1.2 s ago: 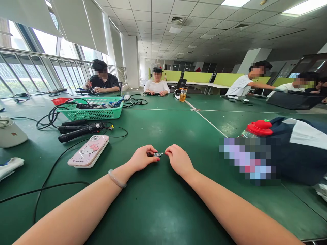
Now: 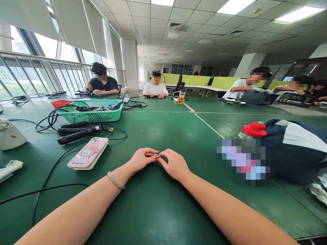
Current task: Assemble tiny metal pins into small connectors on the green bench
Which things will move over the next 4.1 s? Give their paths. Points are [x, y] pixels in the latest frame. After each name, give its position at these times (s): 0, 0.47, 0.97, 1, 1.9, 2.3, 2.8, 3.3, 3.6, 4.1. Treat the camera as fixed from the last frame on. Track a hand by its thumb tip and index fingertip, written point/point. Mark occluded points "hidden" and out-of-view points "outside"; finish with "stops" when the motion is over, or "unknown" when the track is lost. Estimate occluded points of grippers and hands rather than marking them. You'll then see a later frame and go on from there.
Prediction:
small blue and silver connector: [157, 157] [152, 157] hidden hidden hidden hidden hidden [152, 151] stops
left hand: [159, 158]/[159, 154] [155, 158]/[158, 155] [122, 147]/[125, 144] [122, 147]/[124, 144] [125, 145]/[125, 142] [131, 146]/[132, 147] [157, 156]/[156, 158] [156, 150]/[155, 152] [158, 151]/[159, 152] [157, 153]/[159, 147]
right hand: [158, 158]/[159, 157] [153, 162]/[157, 160] [165, 157]/[164, 160] [165, 157]/[164, 160] [165, 159]/[163, 162] [163, 159]/[162, 163] [157, 164]/[158, 159] [161, 160]/[160, 162] [164, 152]/[165, 154] [163, 151]/[164, 153]

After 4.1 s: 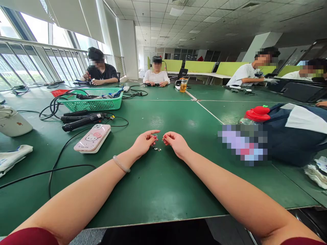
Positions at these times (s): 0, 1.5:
left hand: [157, 137]/[160, 132] [154, 143]/[157, 136]

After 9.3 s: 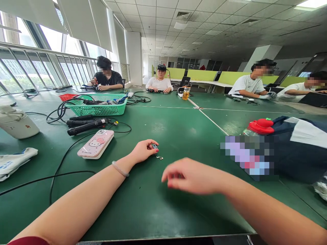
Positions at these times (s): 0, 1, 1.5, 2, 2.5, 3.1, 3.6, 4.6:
right hand: [169, 174]/[168, 173] [165, 151]/[165, 154] [163, 150]/[161, 152] [155, 157]/[158, 156] [158, 155]/[158, 157] [158, 155]/[159, 157] [162, 150]/[161, 153] [156, 157]/[154, 156]

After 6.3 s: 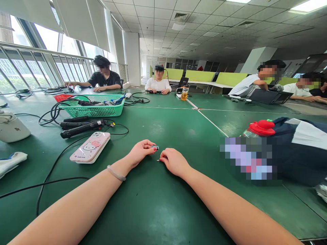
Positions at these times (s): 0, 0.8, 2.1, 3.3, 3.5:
tiny metal pin: [158, 161] hidden [164, 153] hidden hidden
right hand: [161, 158]/[162, 161] [159, 160]/[161, 163] [168, 151]/[167, 155] [157, 155]/[160, 154] [157, 155]/[159, 155]

